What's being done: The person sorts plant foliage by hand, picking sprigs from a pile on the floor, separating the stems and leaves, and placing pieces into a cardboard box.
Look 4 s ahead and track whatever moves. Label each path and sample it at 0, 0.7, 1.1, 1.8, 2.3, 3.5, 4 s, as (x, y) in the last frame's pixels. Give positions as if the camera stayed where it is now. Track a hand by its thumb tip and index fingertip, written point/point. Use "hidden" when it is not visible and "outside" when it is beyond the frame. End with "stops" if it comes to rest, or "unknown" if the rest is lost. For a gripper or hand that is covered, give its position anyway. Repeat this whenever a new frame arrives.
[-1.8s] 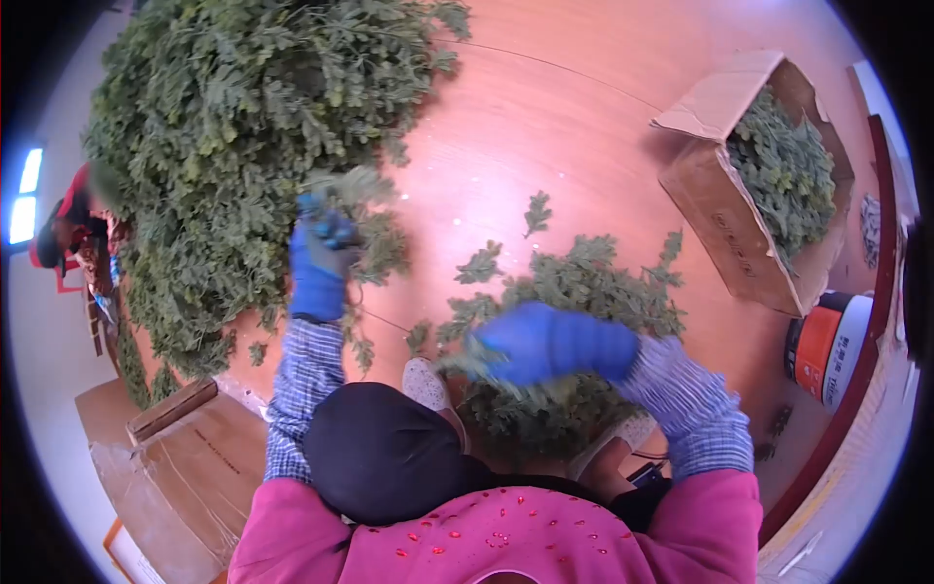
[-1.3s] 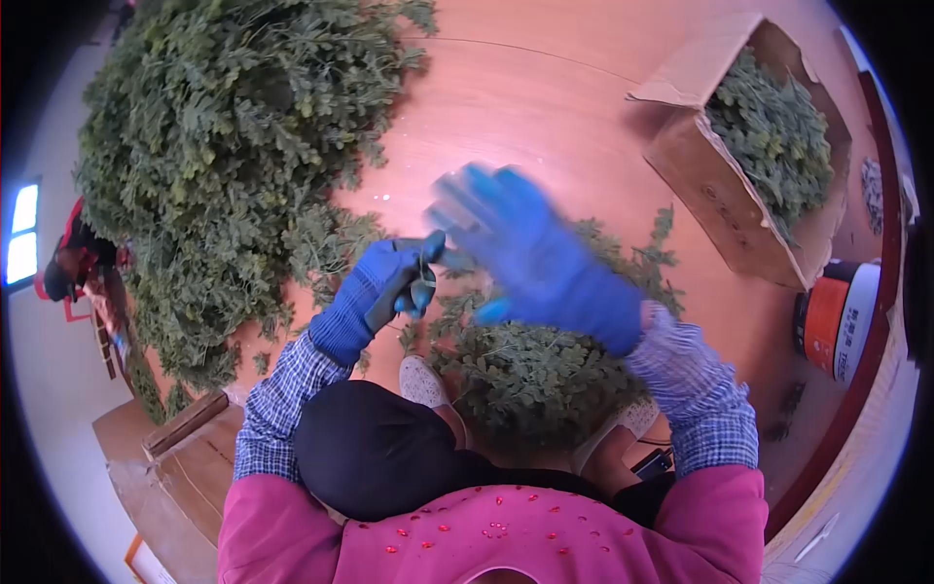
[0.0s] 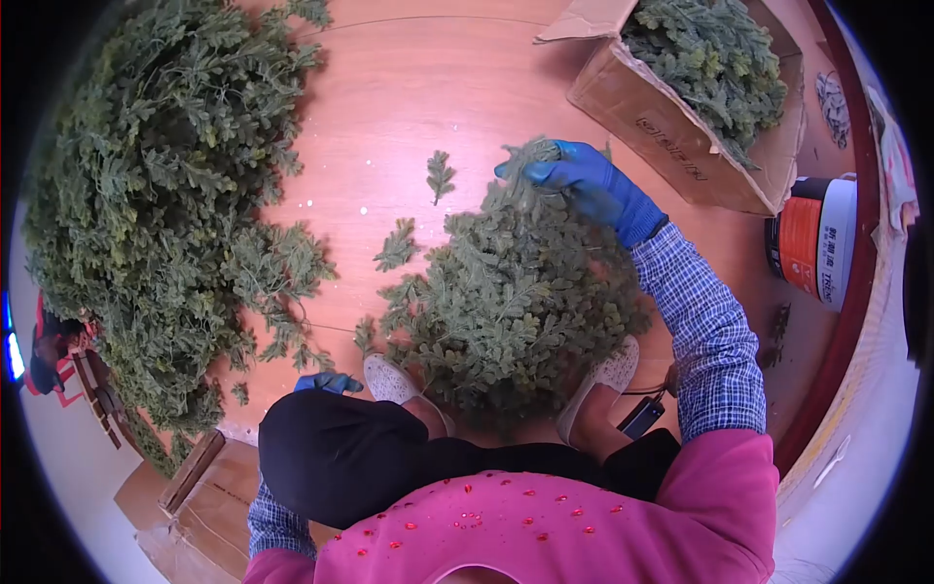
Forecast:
bunch of green leaves: (525, 172) (525, 145) (517, 153) (409, 202) (695, 8) hidden hidden
green leafy sprig: hidden hidden hidden hidden hidden (255, 273) (207, 276)
left hand: (342, 375)/(350, 377) (338, 385)/(344, 383) (321, 389)/(318, 385) (361, 175)/(399, 150) (524, 33)/outside (252, 307)/(247, 306) (204, 299)/(198, 281)
right hand: (534, 187)/(521, 168) (541, 202)/(540, 140) (536, 201)/(526, 156) (485, 134)/(469, 167) (691, 12)/outside (468, 177)/(451, 144) (371, 258)/(351, 233)

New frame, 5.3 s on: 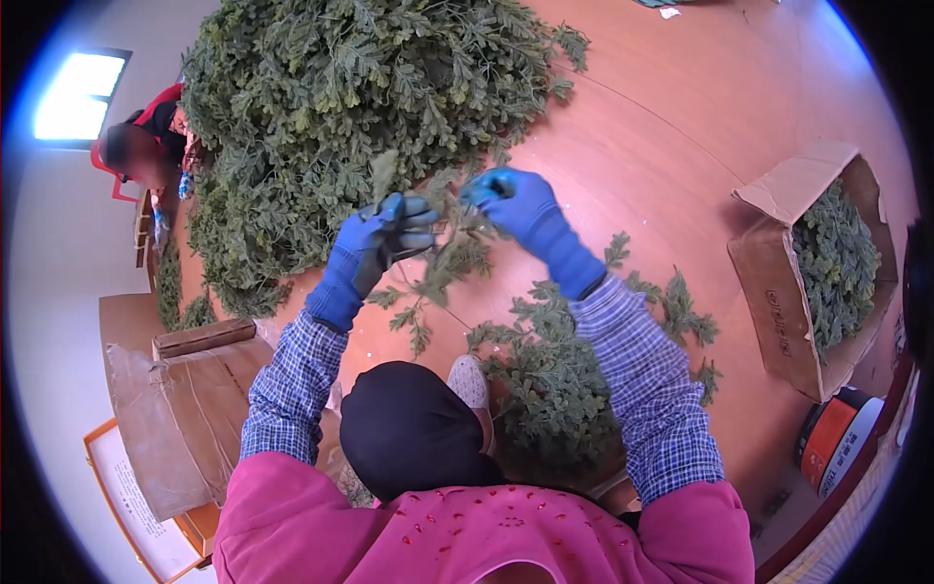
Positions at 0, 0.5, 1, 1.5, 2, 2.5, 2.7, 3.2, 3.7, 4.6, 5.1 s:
green leafy sprig: (445, 219) (568, 212) (613, 235) (590, 226) (523, 210) (568, 205) (559, 201) hidden hidden hidden hidden
branched green leafy sprig: hidden hidden hidden hidden hidden hidden hidden (425, 216) (419, 209) (400, 181) (520, 202)
left hand: (394, 197)/(420, 200) (410, 224)/(398, 173) (565, 225)/(582, 177) (562, 172)/(569, 174) (534, 145)/(543, 158) (543, 159)/(564, 160) (553, 180)/(573, 177) (402, 299)/(408, 291) (415, 230)/(401, 230) (334, 161)/(368, 173) (461, 192)/(474, 205)
right hand: (471, 195)/(475, 196) (560, 190)/(540, 202) (620, 204)/(591, 209) (612, 197)/(567, 174) (675, 262)/(673, 247) (747, 228)/(785, 168) (577, 237)/(575, 187) (623, 284)/(630, 240) (571, 280)/(570, 241) (574, 241)/(573, 213) (566, 226)/(552, 186)

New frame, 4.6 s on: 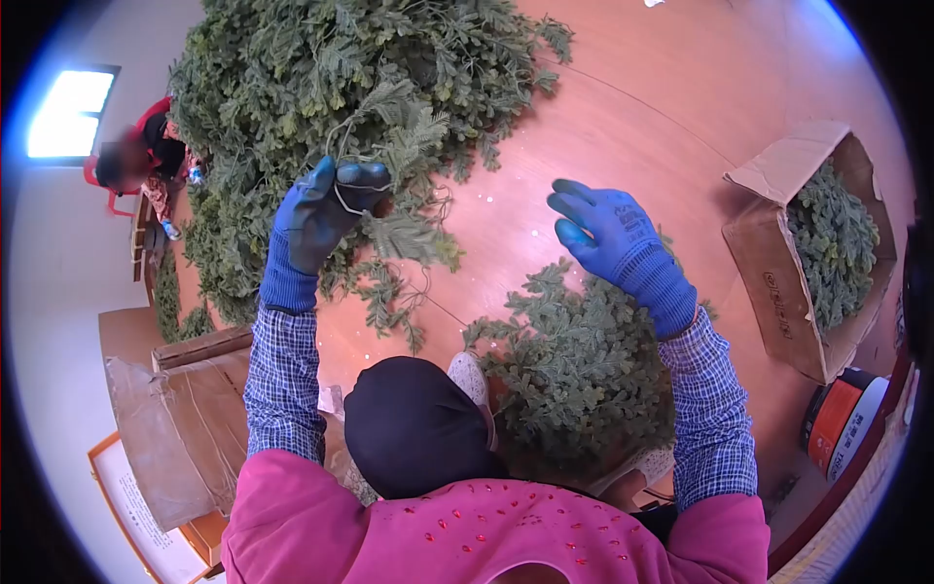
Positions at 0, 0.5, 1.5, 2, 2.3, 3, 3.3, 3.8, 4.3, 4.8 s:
branched green leafy sprig: (382, 175) (502, 189) (481, 206) (594, 248) (564, 232) (581, 217) (567, 235) (438, 209) hidden hidden
left hand: (318, 162)/(352, 171) (444, 184)/(458, 196) (453, 172)/(460, 196) (581, 206)/(567, 243) (532, 170)/(527, 204) (527, 186)/(516, 228) (544, 189)/(535, 228) (415, 172)/(408, 192) (373, 366)/(372, 378) (323, 478)/(313, 477)
right hand: (563, 229)/(560, 201) (553, 214)/(537, 174) (581, 376)/(585, 352) (599, 218)/(594, 169) (570, 247)/(548, 238) (635, 270)/(630, 211) (558, 227)/(546, 190) (541, 288)/(537, 274) (818, 254)/(843, 223) (855, 234)/(864, 219)

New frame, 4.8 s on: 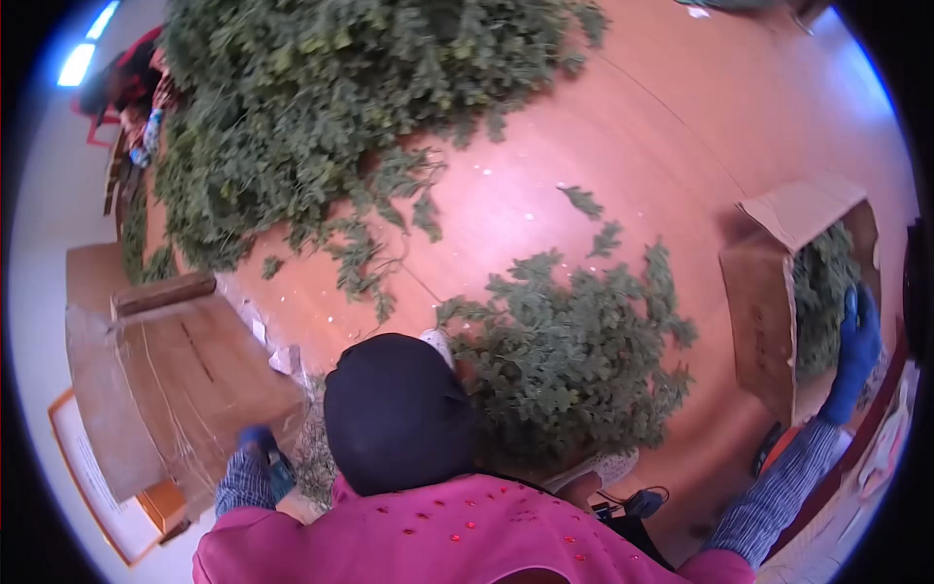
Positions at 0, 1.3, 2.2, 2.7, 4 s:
green leafy sprig: (358, 263) (373, 248) (412, 233) (484, 239) (536, 198)
left hand: (275, 443)/(265, 441) (322, 227)/(337, 228) (354, 183)/(395, 185) (480, 169)/(514, 171) (521, 120)/(549, 130)
right hand: (852, 298)/(862, 286) (767, 275)/(777, 238) (466, 193)/(467, 92) (522, 267)/(488, 245) (855, 259)/(884, 246)

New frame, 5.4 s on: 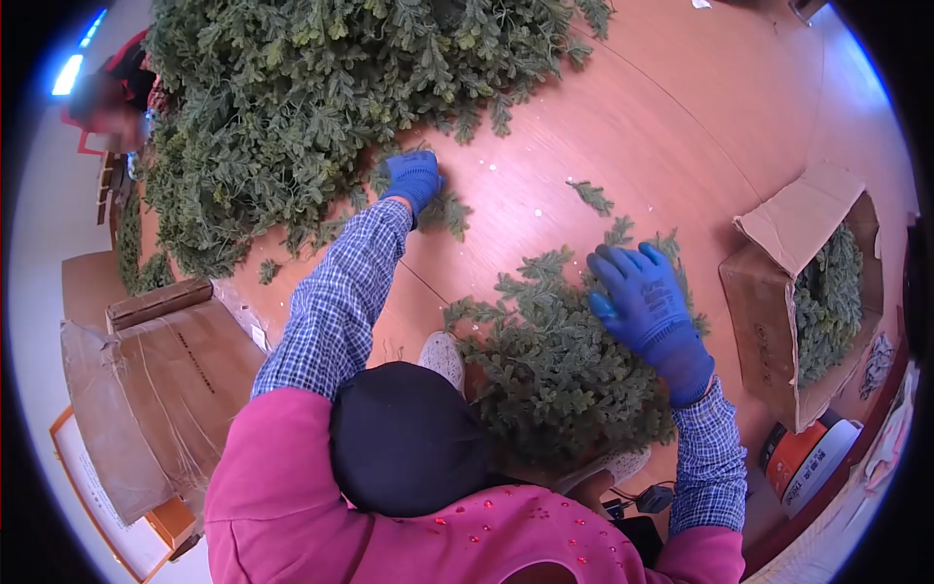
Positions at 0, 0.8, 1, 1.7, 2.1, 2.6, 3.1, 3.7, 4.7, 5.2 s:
green leafy sprig: (426, 197) (437, 195) (486, 228) (481, 228) (471, 266) (430, 236) (544, 263) (851, 282) hidden hidden
green sprig with wiry stems: hidden hidden hidden hidden hidden hidden hidden (422, 188) (410, 181) (466, 216)
left hand: (444, 174)/(427, 167) (366, 195)/(387, 176) (418, 214)/(445, 191) (455, 237)/(497, 229) (486, 245)/(507, 240) (410, 165)/(438, 157) (519, 170)/(527, 153) (387, 272)/(395, 255) (385, 186)/(383, 179) (430, 194)/(467, 184)
right hand: (599, 296)/(598, 256) (559, 174)/(550, 130) (509, 177)/(502, 146) (565, 206)/(551, 194) (519, 276)/(482, 217) (638, 312)/(650, 281) (522, 252)/(508, 246) (843, 268)/(847, 253) (692, 250)/(684, 208) (489, 256)/(492, 207)

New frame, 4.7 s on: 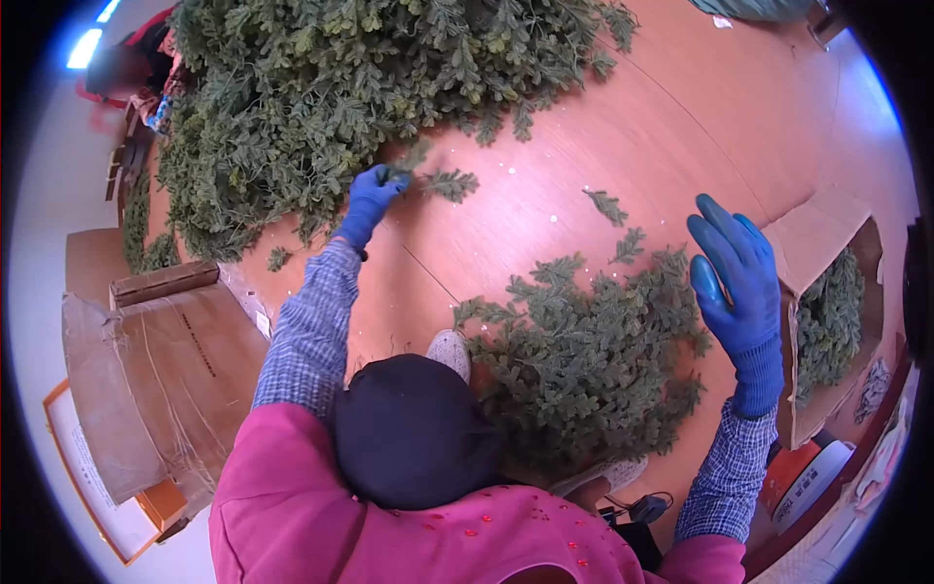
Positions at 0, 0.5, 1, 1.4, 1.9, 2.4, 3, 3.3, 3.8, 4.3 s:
green sprig with wiry stems: (430, 178) (492, 215) (538, 208) (533, 235) (555, 224) (538, 227) (551, 228) (553, 248) (577, 250) (620, 346)
left hand: (405, 181)/(403, 174) (458, 191)/(493, 184) (416, 188)/(401, 148) (529, 247)/(541, 221) (554, 211)/(561, 211) (539, 165)/(538, 155) (528, 197)/(539, 192) (555, 206)/(557, 204) (557, 177)/(563, 199) (500, 136)/(499, 158)
right hand: (706, 262)/(700, 221) (512, 256)/(516, 209) (551, 224)/(542, 223) (573, 216)/(564, 211) (638, 195)/(603, 199) (563, 224)/(564, 216) (604, 231)/(604, 230) (578, 239)/(565, 202) (594, 257)/(569, 247) (639, 310)/(601, 320)

